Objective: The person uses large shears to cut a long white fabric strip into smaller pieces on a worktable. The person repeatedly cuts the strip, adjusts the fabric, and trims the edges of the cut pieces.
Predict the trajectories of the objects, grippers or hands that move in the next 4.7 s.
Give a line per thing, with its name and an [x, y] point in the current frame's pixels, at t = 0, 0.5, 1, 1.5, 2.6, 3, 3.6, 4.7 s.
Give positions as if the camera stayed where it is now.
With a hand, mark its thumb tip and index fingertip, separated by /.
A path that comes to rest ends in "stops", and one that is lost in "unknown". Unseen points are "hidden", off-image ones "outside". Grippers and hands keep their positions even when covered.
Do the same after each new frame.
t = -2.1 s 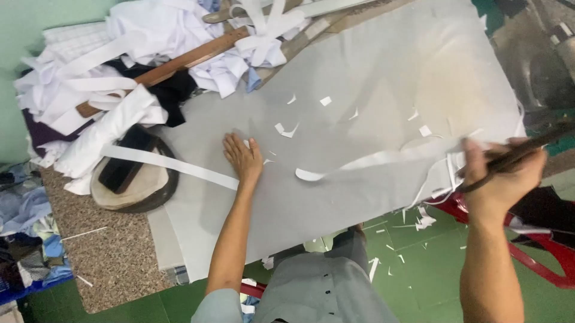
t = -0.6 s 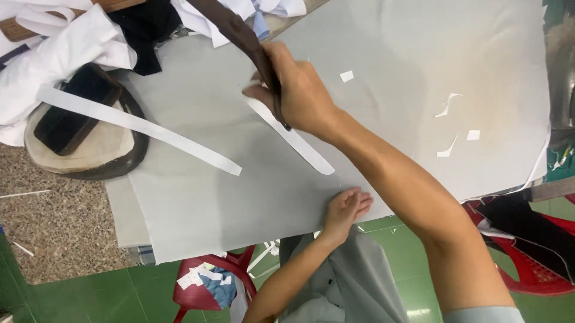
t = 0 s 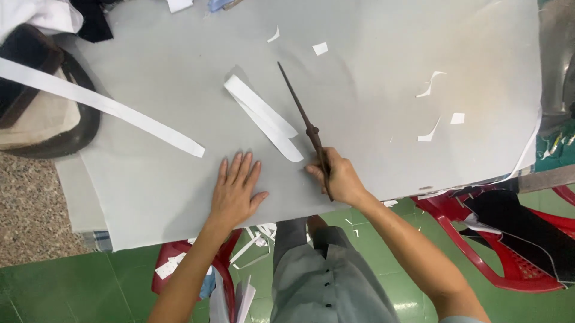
large dark tailor's shears: [313, 132] [333, 140] [332, 149] [344, 184] [313, 115] [314, 115] [347, 150] [436, 28]
white fabric strip with rounded ends: [262, 117] [261, 115] [264, 117] [264, 118] [264, 118] [264, 118] [264, 118] [319, 140]
left hand: [270, 192]/[260, 162] [289, 174]/[288, 138] [293, 187]/[292, 149] [295, 187]/[289, 150] [288, 173]/[277, 137] [290, 178]/[280, 142] [289, 160]/[291, 141] [343, 192]/[316, 188]
right hand: [309, 169]/[319, 159] [323, 176]/[329, 171] [323, 184]/[328, 179] [342, 222]/[347, 210] [302, 155]/[325, 144] [300, 155]/[326, 143] [339, 188]/[351, 176] [351, 159]/[388, 112]

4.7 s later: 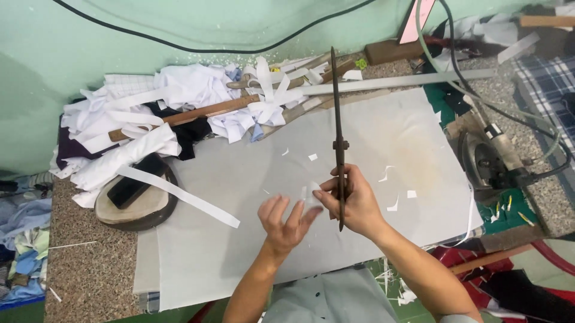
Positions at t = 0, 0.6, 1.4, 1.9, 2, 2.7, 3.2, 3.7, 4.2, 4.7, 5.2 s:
large dark tailor's shears: [340, 145] [338, 149] [307, 195] [299, 200] [300, 200] [301, 197] stops
white fabric strip with rounded ends: [308, 195] [271, 213] [239, 184] [240, 181] [241, 181] stops
left hand: [317, 211]/[303, 204] [304, 201]/[307, 207] [259, 170]/[260, 158] [258, 170]/[254, 172] [260, 172]/[257, 174] [265, 166]/[263, 169] [265, 165]/[261, 166] [268, 166]/[264, 167] stops
right hand: [319, 195]/[332, 175] [318, 211]/[329, 184] [315, 238]/[307, 218] [309, 244]/[304, 227] [306, 245]/[303, 226] [306, 246]/[301, 221] [306, 239]/[305, 223] stops

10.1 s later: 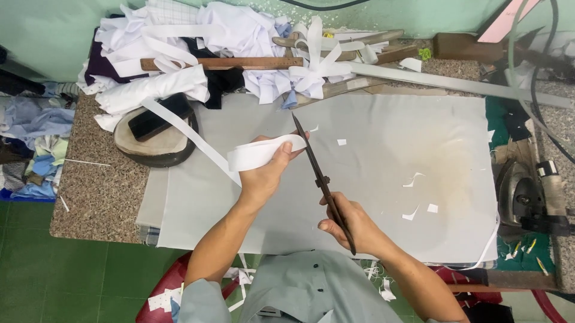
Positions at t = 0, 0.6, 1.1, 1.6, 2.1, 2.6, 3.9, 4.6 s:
large dark tailor's shears: [322, 182] [362, 148] [359, 130] [338, 138] [252, 116] [234, 121] [331, 211] [325, 208]
white fabric strip with rounded ends: [262, 153] [278, 165] [280, 178] [274, 177] [295, 159] [276, 180] [285, 191] [285, 191]
left hand: [296, 143]/[292, 146] [303, 158]/[311, 156] [316, 183]/[313, 189] [283, 173]/[298, 165] [305, 168]/[303, 166] [308, 233]/[312, 236] [292, 245]/[300, 218] [293, 239]/[300, 216]
right hand: [319, 225]/[322, 208] [327, 193]/[341, 172] [316, 192]/[332, 168] [302, 185]/[320, 166] [301, 132]/[296, 122] [269, 132]/[267, 129] [319, 234]/[330, 232] [312, 230]/[326, 230]

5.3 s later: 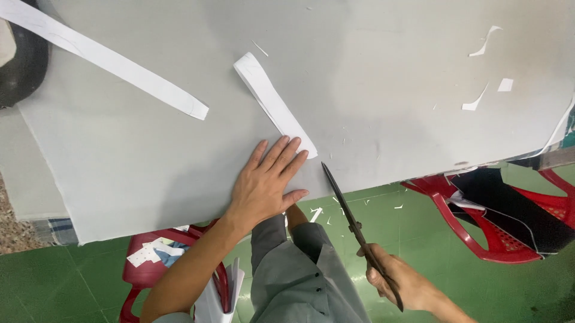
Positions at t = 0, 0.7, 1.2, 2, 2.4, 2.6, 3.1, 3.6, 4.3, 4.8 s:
large dark tailor's shears: [355, 227] [341, 207] [342, 206] [346, 204] [346, 203] [346, 203] [347, 200] [347, 198] [348, 125] [334, 109]
right hand: [368, 270]/[355, 260] [344, 247]/[342, 240] [346, 246]/[343, 240] [353, 243]/[349, 236] [351, 243]/[350, 237] [352, 243]/[351, 237] [357, 241]/[352, 233] [354, 239]/[356, 234] [333, 168]/[352, 158] [312, 155]/[341, 147]

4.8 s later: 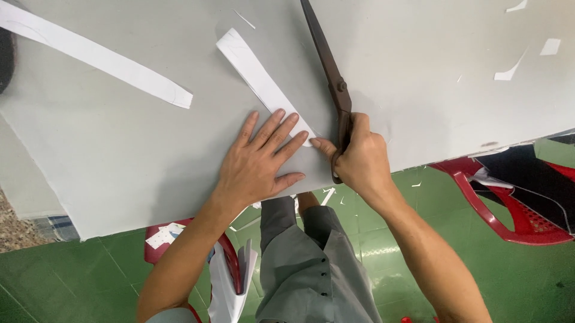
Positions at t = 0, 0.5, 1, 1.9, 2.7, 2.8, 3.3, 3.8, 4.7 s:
large dark tailor's shears: [340, 88] [341, 87] [340, 88] [365, 218] [351, 202] [352, 202] [354, 201] [357, 199] [379, 179]
left hand: [308, 175]/[308, 133] [295, 161]/[286, 114] [310, 191]/[309, 143] [308, 184]/[303, 141] [307, 185]/[303, 141] [307, 184]/[303, 140] [308, 183]/[303, 140] [307, 183]/[303, 140] [292, 131]/[294, 108]
right hand: [316, 142]/[348, 131] [316, 142]/[350, 128] [315, 142]/[350, 127] [373, 267]/[370, 257] [355, 248]/[354, 237] [356, 247]/[353, 237] [358, 246]/[357, 239] [363, 243]/[363, 235] [376, 225]/[372, 215]

